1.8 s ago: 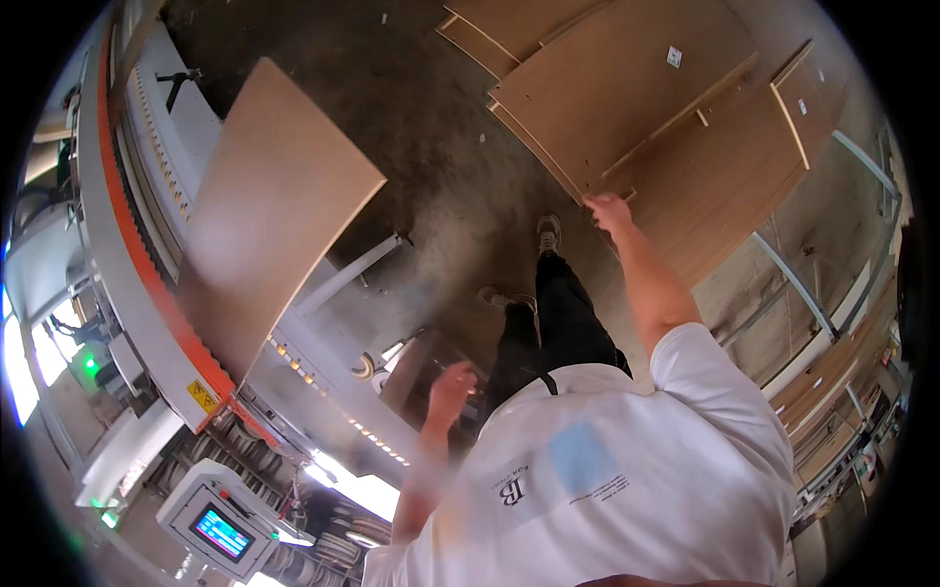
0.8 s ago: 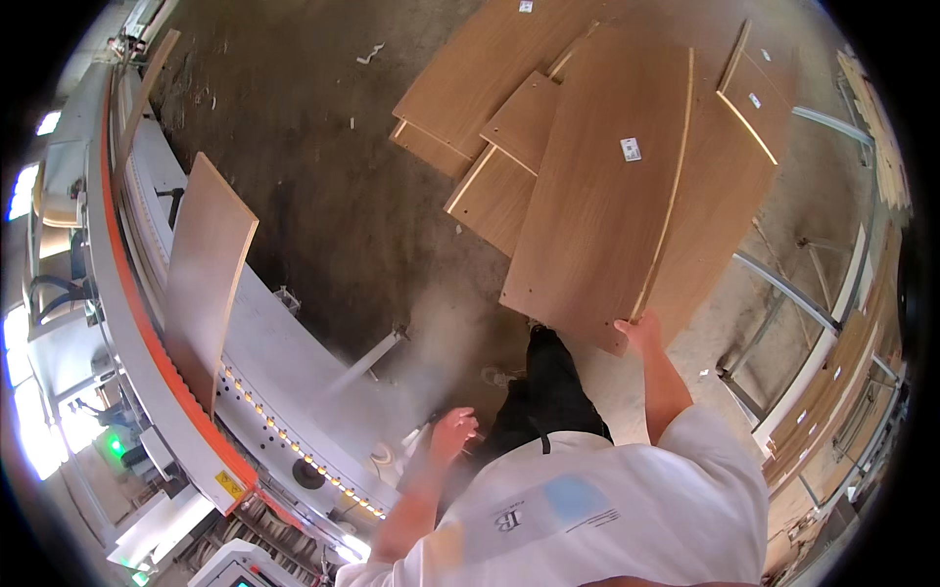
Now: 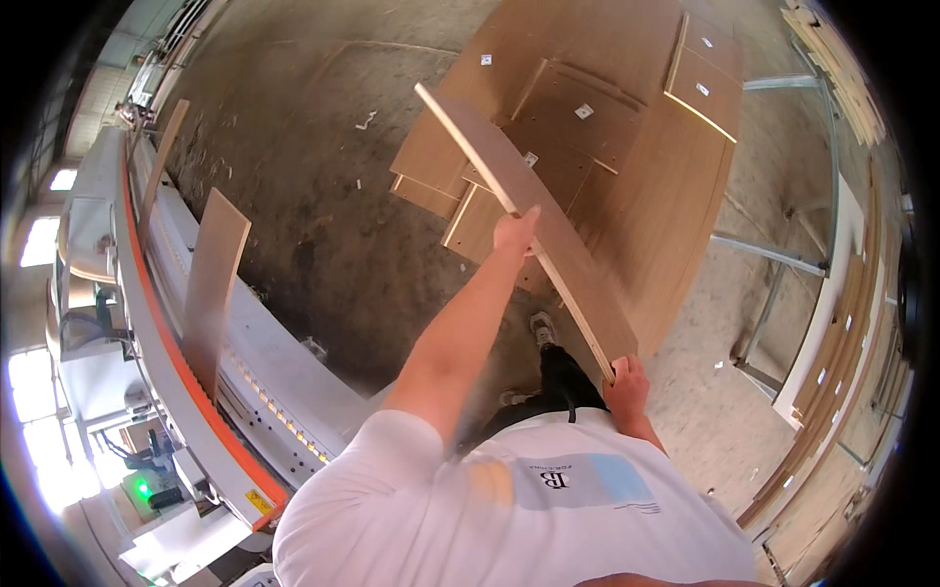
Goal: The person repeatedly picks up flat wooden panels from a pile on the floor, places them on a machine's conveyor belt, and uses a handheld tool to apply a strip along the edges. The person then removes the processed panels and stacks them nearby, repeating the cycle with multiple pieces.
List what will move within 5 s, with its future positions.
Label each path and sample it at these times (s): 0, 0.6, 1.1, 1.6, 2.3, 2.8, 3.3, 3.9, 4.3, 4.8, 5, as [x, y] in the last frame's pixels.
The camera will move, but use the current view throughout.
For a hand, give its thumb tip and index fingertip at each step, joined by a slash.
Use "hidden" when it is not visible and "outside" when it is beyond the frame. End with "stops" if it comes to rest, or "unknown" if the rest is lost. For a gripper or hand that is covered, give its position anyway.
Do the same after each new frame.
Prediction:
long notched wooden panel: [540, 223] [461, 303] [384, 410] [387, 467] [346, 447] [178, 209] stops
small square wooden panel: [529, 153] [529, 153] [529, 153] [529, 153] [529, 153] [529, 153] [529, 153] [537, 179] [504, 200] [352, 315] [339, 370]
left hand: [541, 215]/[535, 226] [464, 359]/[464, 357] [430, 459]/[427, 448] [415, 525]/[415, 532] [371, 501]/[367, 506] [356, 475]/[356, 469] [450, 407]/[458, 409] [458, 394]/[463, 393] [455, 369]/[462, 370] [387, 357]/[388, 348] [375, 412]/[374, 409]
right hand: [612, 373]/[618, 369] [654, 343]/[675, 326] [515, 289]/[529, 288] [475, 358]/[491, 339] [414, 328]/[430, 313] [486, 309]/[493, 310] [573, 262]/[578, 274] [579, 232]/[589, 239] [537, 256]/[541, 261] [455, 378]/[457, 369] [385, 378]/[375, 366]

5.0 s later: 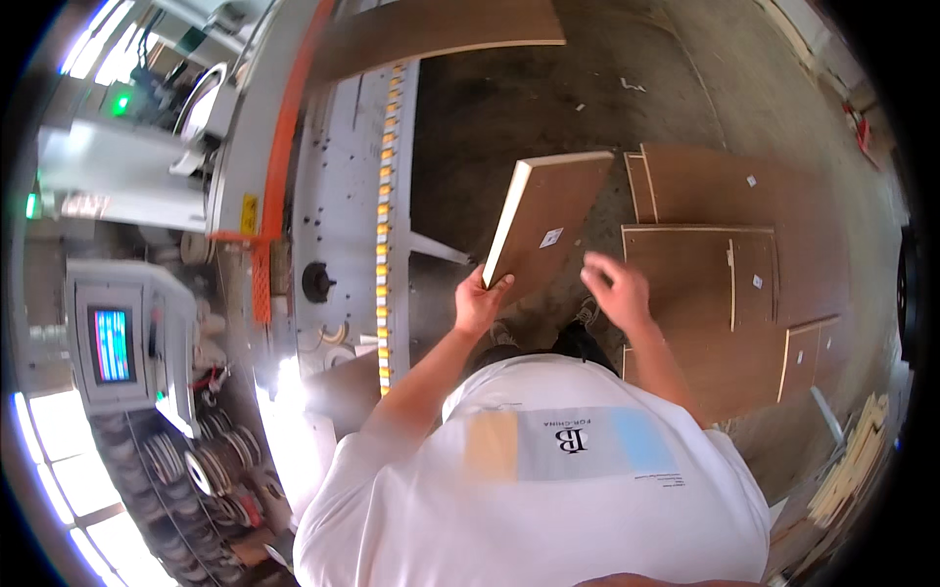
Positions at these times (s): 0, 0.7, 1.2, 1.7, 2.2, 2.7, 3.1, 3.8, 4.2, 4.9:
small square wooden panel: [546, 223] [391, 314] [323, 316] [334, 256] [341, 35] stops
small square wooden panel: [752, 282] [752, 282] [752, 282] [752, 282] [752, 282] [752, 282] [752, 282] [720, 261] [611, 223] [431, 291]
left hand: [511, 279]/[507, 273] [380, 355]/[385, 354] [323, 347]/[331, 343] [319, 289]/[328, 284] [374, 255]/[377, 255] [554, 334]/[551, 330] [554, 342]/[551, 340] [652, 288]/[644, 289] [579, 268]/[573, 267] [411, 345]/[413, 357]
right hand: [585, 278]/[589, 262] [541, 237]/[547, 214] [581, 307]/[588, 288] [617, 360]/[621, 350] [626, 378]/[621, 384] [679, 357]/[676, 360] [724, 328]/[717, 336] [691, 312]/[683, 316] [605, 321]/[608, 318] [530, 210]/[539, 195]

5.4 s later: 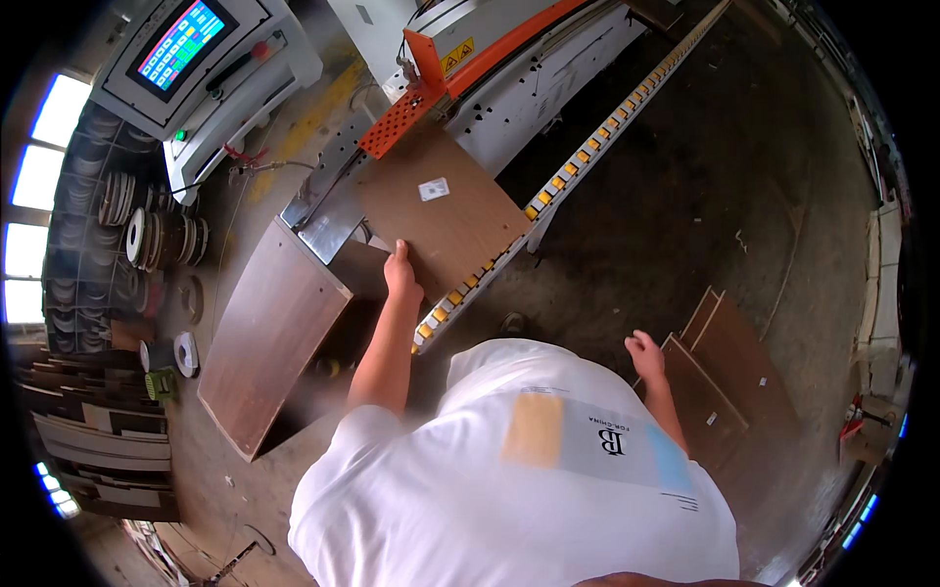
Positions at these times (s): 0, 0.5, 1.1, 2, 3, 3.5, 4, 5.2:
small square wooden panel: [441, 210] [457, 170] [631, 29] [631, 29] [631, 29] [631, 29] hidden hidden
long notched wooden panel with groove: [701, 411] [701, 411] [701, 411] [706, 422] [645, 389] [551, 336] [481, 284] [500, 273]
left hand: [399, 241]/[411, 243] [416, 192]/[423, 195] [529, 197]/[525, 197] [627, 385]/[619, 378] [539, 324]/[523, 332] [401, 259]/[394, 270] [359, 247]/[352, 233] [278, 273]/[266, 268]
right hand: [627, 341]/[636, 333] [600, 406]/[600, 403] [560, 437]/[553, 437] [537, 486]/[529, 485] [622, 442]/[612, 433] [642, 438]/[632, 422] [619, 427]/[602, 417] [633, 424]/[621, 413]

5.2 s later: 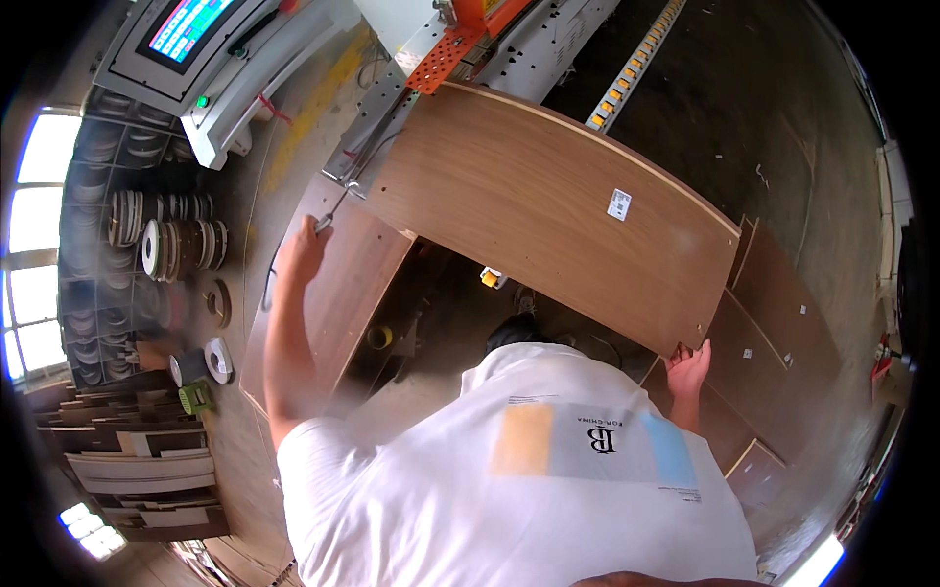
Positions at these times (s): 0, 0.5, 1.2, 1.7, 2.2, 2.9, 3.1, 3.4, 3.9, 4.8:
long notched wooden panel with groove: [558, 205] [569, 213] [566, 211] [565, 208] [562, 216] [563, 227] [566, 206] [583, 162] [879, 347] [879, 347]
long wooden panel with drilled holes: [742, 367] [742, 367] [742, 367] [742, 367] [742, 367] [742, 367] [742, 367] [742, 367] [742, 367] [726, 349]
long-nozzle air spray gun with hose: [323, 223] [537, 329] [477, 404] [351, 326] [501, 367] [447, 258] [449, 241] [477, 191] [533, 270] [586, 345]
left hand: [329, 227]/[313, 225] [534, 339]/[518, 330] [475, 413]/[460, 400] [361, 323]/[363, 335] [501, 377]/[496, 365] [466, 257]/[461, 243] [469, 241]/[464, 227] [495, 193]/[490, 180] [538, 281]/[523, 268] [593, 361]/[574, 357]
right hand: [709, 342]/[693, 334] [705, 334]/[689, 327] [697, 320]/[689, 318] [704, 312]/[691, 322] [702, 328]/[686, 338] [665, 331]/[661, 340] [672, 319]/[669, 326] [694, 277]/[689, 286] [700, 323]/[691, 321] [675, 359]/[667, 361]

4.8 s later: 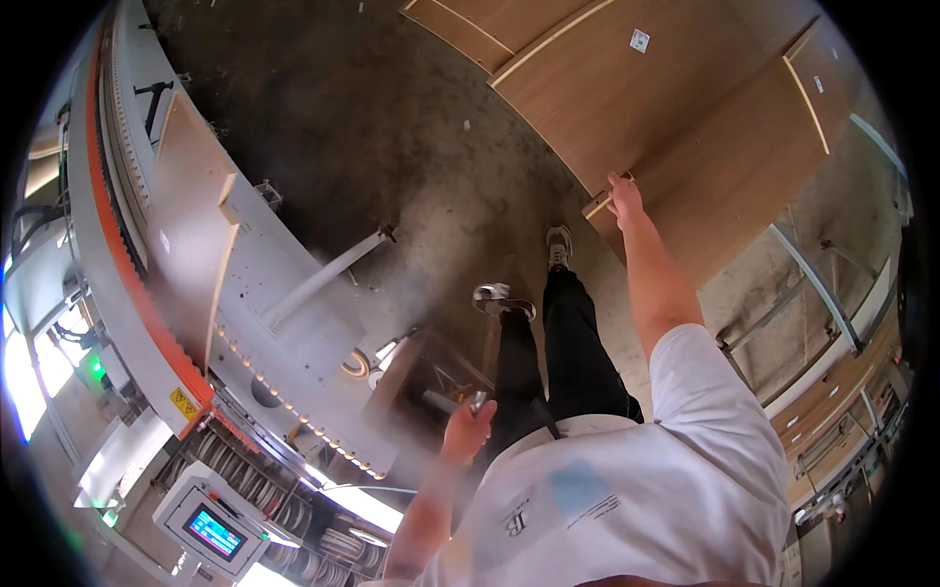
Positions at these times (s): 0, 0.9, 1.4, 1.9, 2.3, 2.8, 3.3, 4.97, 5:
long wooden panel with drilled holes: [617, 88] [745, 131] [693, 224] [661, 236] [452, 257] [376, 318] [360, 322] [334, 346] [332, 344]
long-nozzle air spray gun with hose: [479, 401] [526, 313] [581, 192] [592, 271] [494, 365] [456, 423] [459, 513] [357, 462] [354, 461]
left hand: [496, 408]/[489, 413] [556, 321]/[555, 333] [611, 191]/[612, 213] [612, 238]/[604, 234] [488, 335]/[478, 319] [428, 399]/[441, 390] [465, 520]/[468, 515] [357, 462]/[352, 447] [354, 461]/[350, 446]
right hand: [609, 176]/[611, 182] [689, 270]/[697, 258] [648, 376]/[661, 354] [645, 384]/[670, 359] [701, 301]/[693, 285] [592, 235]/[596, 232] [471, 303]/[506, 288] [420, 353]/[440, 329] [418, 348]/[437, 324]

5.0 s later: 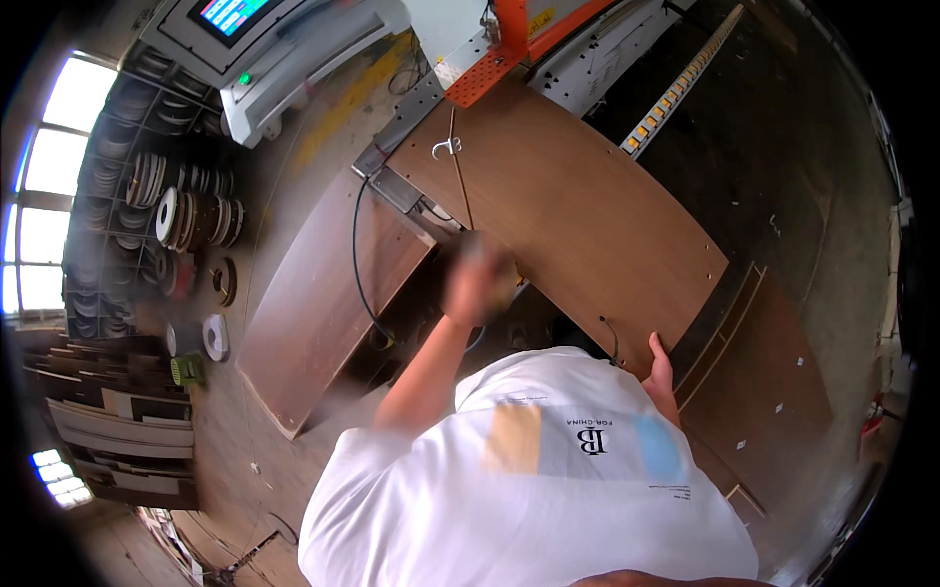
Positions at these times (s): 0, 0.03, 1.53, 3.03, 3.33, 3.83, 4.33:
long wooden panel with drilled holes: [566, 213] [567, 211] [754, 92] [754, 92] [754, 92] hidden hidden
long-nozzle air spray gun with hose: [476, 252] [479, 249] [309, 105] hidden hidden hidden hidden
left hand: [490, 257]/[494, 246] [493, 254]/[496, 242] [340, 116]/[343, 111] [605, 435]/[600, 434] [651, 479]/[647, 474] [641, 482]/[638, 475] [692, 477]/[704, 465]
right hand: [656, 333]/[644, 333] [658, 331]/[646, 331] [570, 435]/[560, 434] [581, 540]/[577, 536] [627, 554]/[622, 549] [679, 524]/[669, 525] [689, 519]/[681, 522]

